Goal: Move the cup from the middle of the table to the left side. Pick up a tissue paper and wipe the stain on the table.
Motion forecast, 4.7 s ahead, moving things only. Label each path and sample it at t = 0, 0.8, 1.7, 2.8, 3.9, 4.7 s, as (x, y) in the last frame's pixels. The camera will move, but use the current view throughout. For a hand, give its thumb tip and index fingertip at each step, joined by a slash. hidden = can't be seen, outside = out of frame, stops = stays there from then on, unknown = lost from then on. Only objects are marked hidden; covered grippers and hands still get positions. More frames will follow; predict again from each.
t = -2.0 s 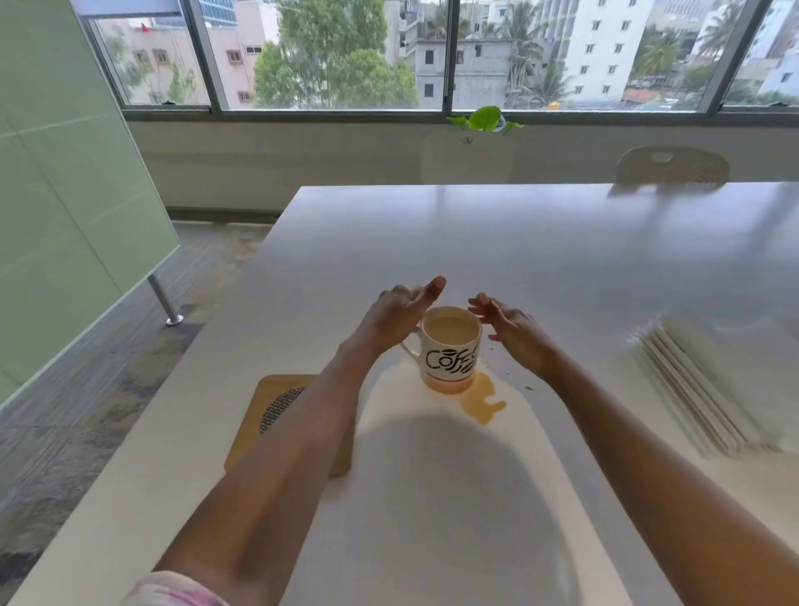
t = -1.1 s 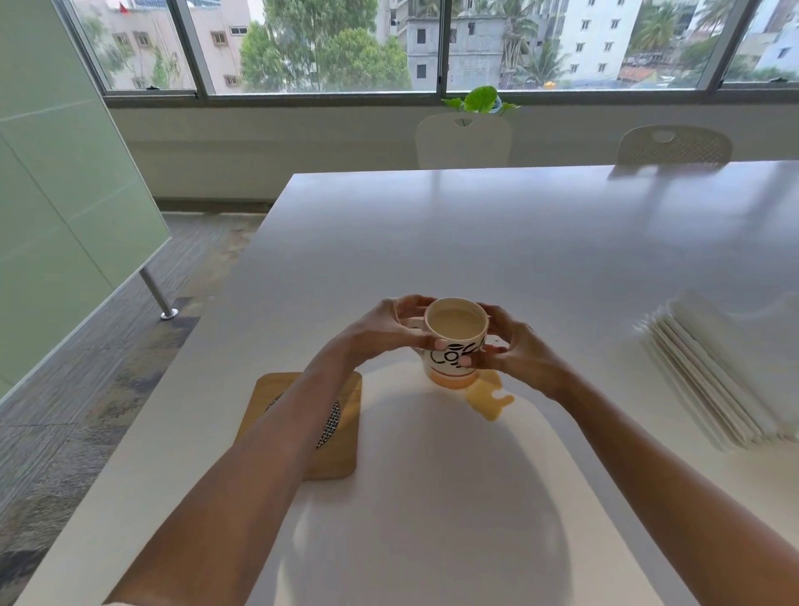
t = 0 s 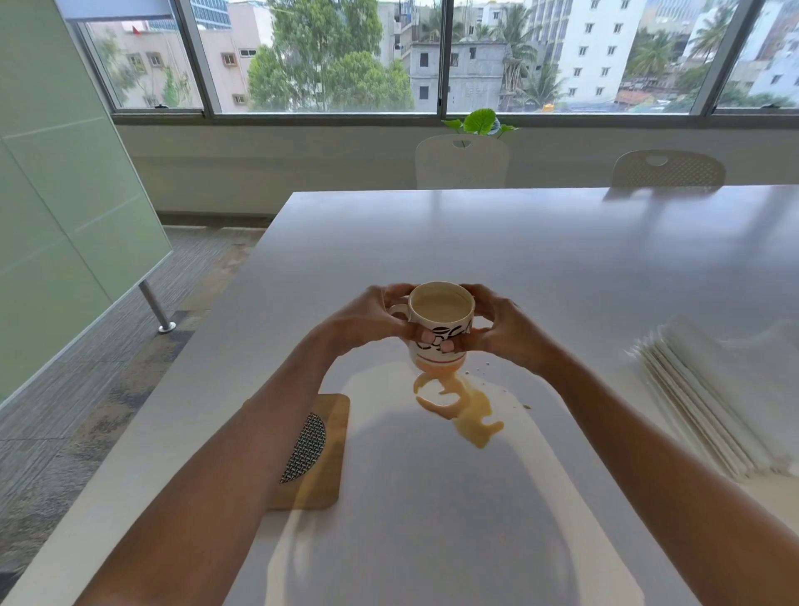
white and orange coffee mug: (441, 327) (400, 294) (373, 293) stops
left hand: (426, 336)/(434, 296) (386, 303)/(394, 268) (363, 303)/(370, 271) (360, 303)/(366, 275) (411, 312)/(369, 257) (621, 366)/(589, 301)
right hand: (448, 348)/(452, 294) (409, 311)/(409, 265) (380, 308)/(379, 270) (377, 309)/(379, 271) (428, 321)/(438, 283) (627, 333)/(631, 306)

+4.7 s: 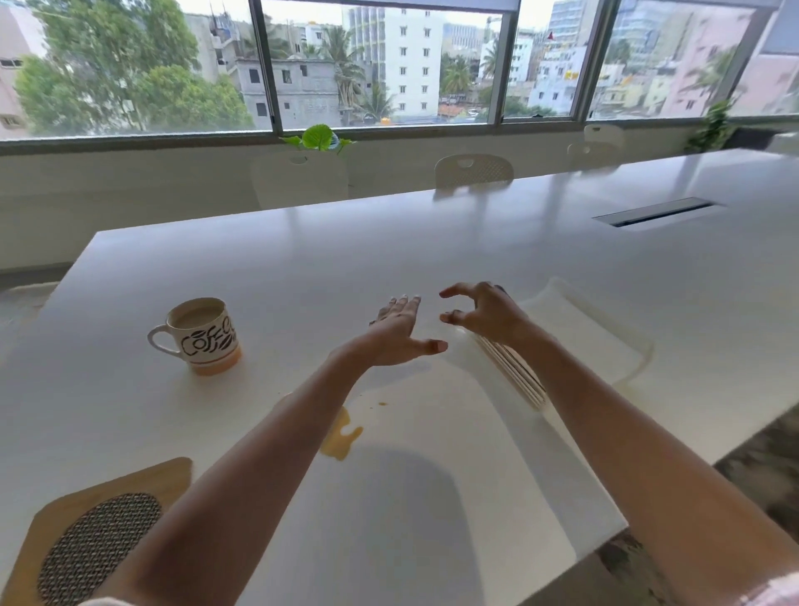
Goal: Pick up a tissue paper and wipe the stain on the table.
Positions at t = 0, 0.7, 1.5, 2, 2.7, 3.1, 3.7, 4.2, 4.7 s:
white tissue paper: (568, 344) (584, 335) (554, 324) (448, 274) (320, 392) (320, 414) (328, 415) (322, 416) (323, 424)
left hand: (446, 344)/(415, 294) (462, 349)/(431, 304) (449, 343)/(418, 301) (367, 332)/(344, 298) (200, 374)/(202, 346) (254, 376)/(249, 355) (306, 400)/(291, 372) (299, 400)/(283, 372) (300, 408)/(282, 377)
right hand: (445, 315)/(445, 291) (508, 320)/(526, 330) (530, 285)/(530, 290) (452, 246)/(450, 254) (282, 427)/(289, 432) (309, 390)/(317, 379) (316, 406)/(327, 369) (311, 406)/(322, 369) (312, 415)/(323, 374)

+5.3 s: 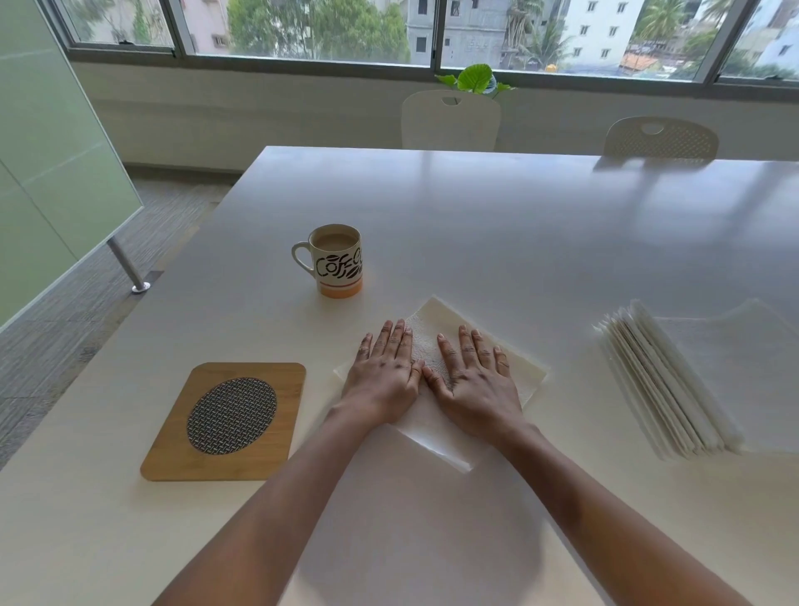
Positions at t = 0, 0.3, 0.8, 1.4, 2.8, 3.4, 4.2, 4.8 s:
white tissue paper: (441, 381) (444, 368) (437, 372) (431, 385) (447, 390) (445, 387) (453, 350) (435, 336)
left hand: (417, 357)/(405, 322) (420, 346)/(409, 313) (413, 351)/(401, 318) (403, 368)/(388, 333) (372, 389)/(336, 355) stops
right hand: (429, 368)/(444, 332) (430, 356)/(446, 322) (424, 359)/(438, 325) (410, 374)/(424, 336) (392, 396)/(412, 344) (401, 421)/(418, 353) (463, 342)/(457, 334) (450, 348)/(426, 330)

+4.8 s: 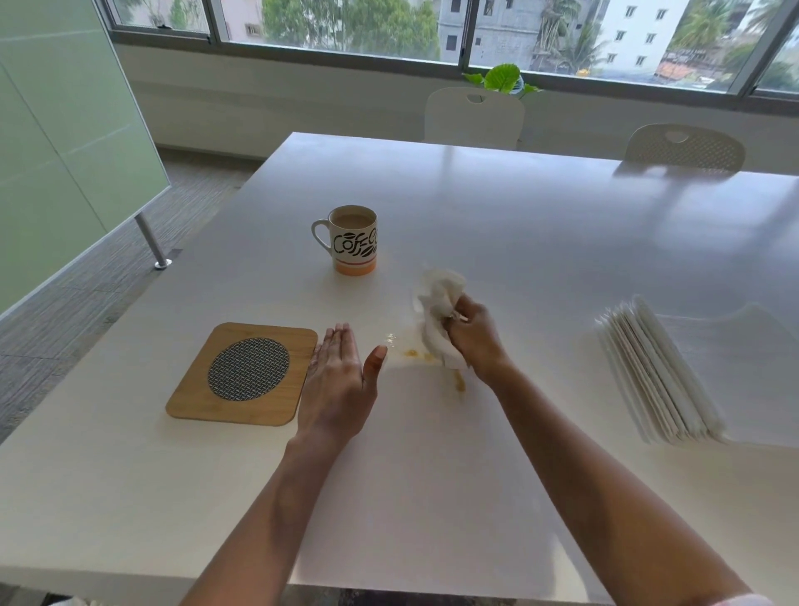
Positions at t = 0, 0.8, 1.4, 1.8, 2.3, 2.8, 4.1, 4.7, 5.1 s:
white tissue paper: (441, 315) (441, 387) (468, 392) (476, 351) (415, 325) (405, 358) (434, 346) (394, 373) (433, 366)
left hand: (380, 349)/(343, 323) (377, 350)/(344, 326) (382, 351)/(343, 325) (372, 358)/(344, 326) (369, 364)/(345, 325) (370, 348)/(347, 325) (383, 416)/(333, 366) stops
right hand: (454, 327)/(433, 309) (439, 389)/(414, 375) (472, 416)/(451, 388) (471, 363)/(457, 333) (410, 340)/(396, 309) (400, 383)/(386, 379) (437, 356)/(413, 341) (403, 393)/(369, 380) (428, 362)/(408, 343)

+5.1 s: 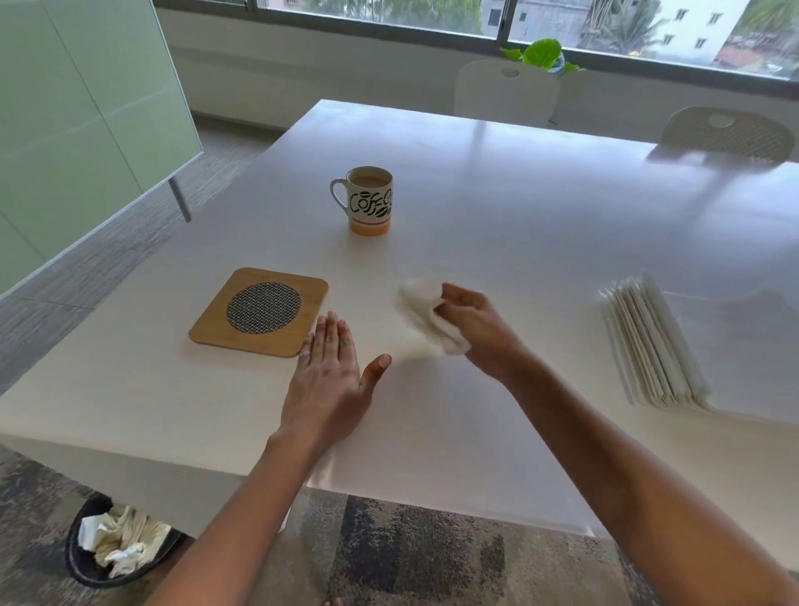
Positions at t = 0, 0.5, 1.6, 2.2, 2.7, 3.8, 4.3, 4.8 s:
white tissue paper: (432, 316) (391, 312) (464, 289) (452, 349) (389, 321) (441, 343) (505, 329) (383, 342)
left hand: (383, 356)/(338, 314) (380, 355)/(338, 313) (390, 362)/(340, 314) (390, 361)/(340, 314) (387, 358)/(340, 310) (394, 365)/(337, 309) stops
right hand: (428, 311)/(410, 293) (416, 326)/(382, 311) (465, 305)/(457, 285) (454, 359)/(443, 332) (392, 339)/(381, 318) (457, 357)/(440, 342) (508, 341)/(501, 319) (399, 361)/(378, 337)

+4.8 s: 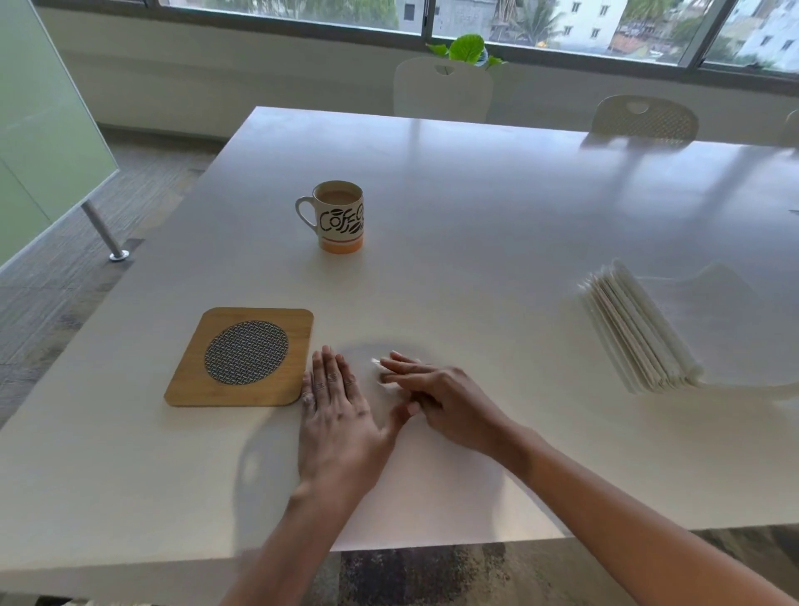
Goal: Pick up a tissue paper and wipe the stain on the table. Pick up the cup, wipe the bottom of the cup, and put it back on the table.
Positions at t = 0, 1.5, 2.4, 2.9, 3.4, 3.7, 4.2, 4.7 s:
white and orange coffee mug: (338, 217) (338, 217) (338, 215) (337, 215) (325, 187) (317, 164) (314, 160) (311, 158)
white tissue paper: (387, 370) (392, 263) (382, 242) (380, 241) (380, 237) (365, 222) (343, 235) (318, 235)
left hand: (414, 398)/(332, 343) (311, 216)/(287, 182) (322, 215)/(325, 215) (320, 213)/(326, 218) (309, 186)/(311, 185) (303, 165)/(302, 163) (298, 157)/(291, 159) (295, 153)/(291, 154)
right hand: (407, 388)/(381, 366) (401, 266)/(385, 258) (392, 252)/(380, 247) (390, 253)/(379, 245) (390, 249)/(378, 238) (375, 234)/(365, 225) (353, 243)/(344, 218) (338, 248)/(317, 238)

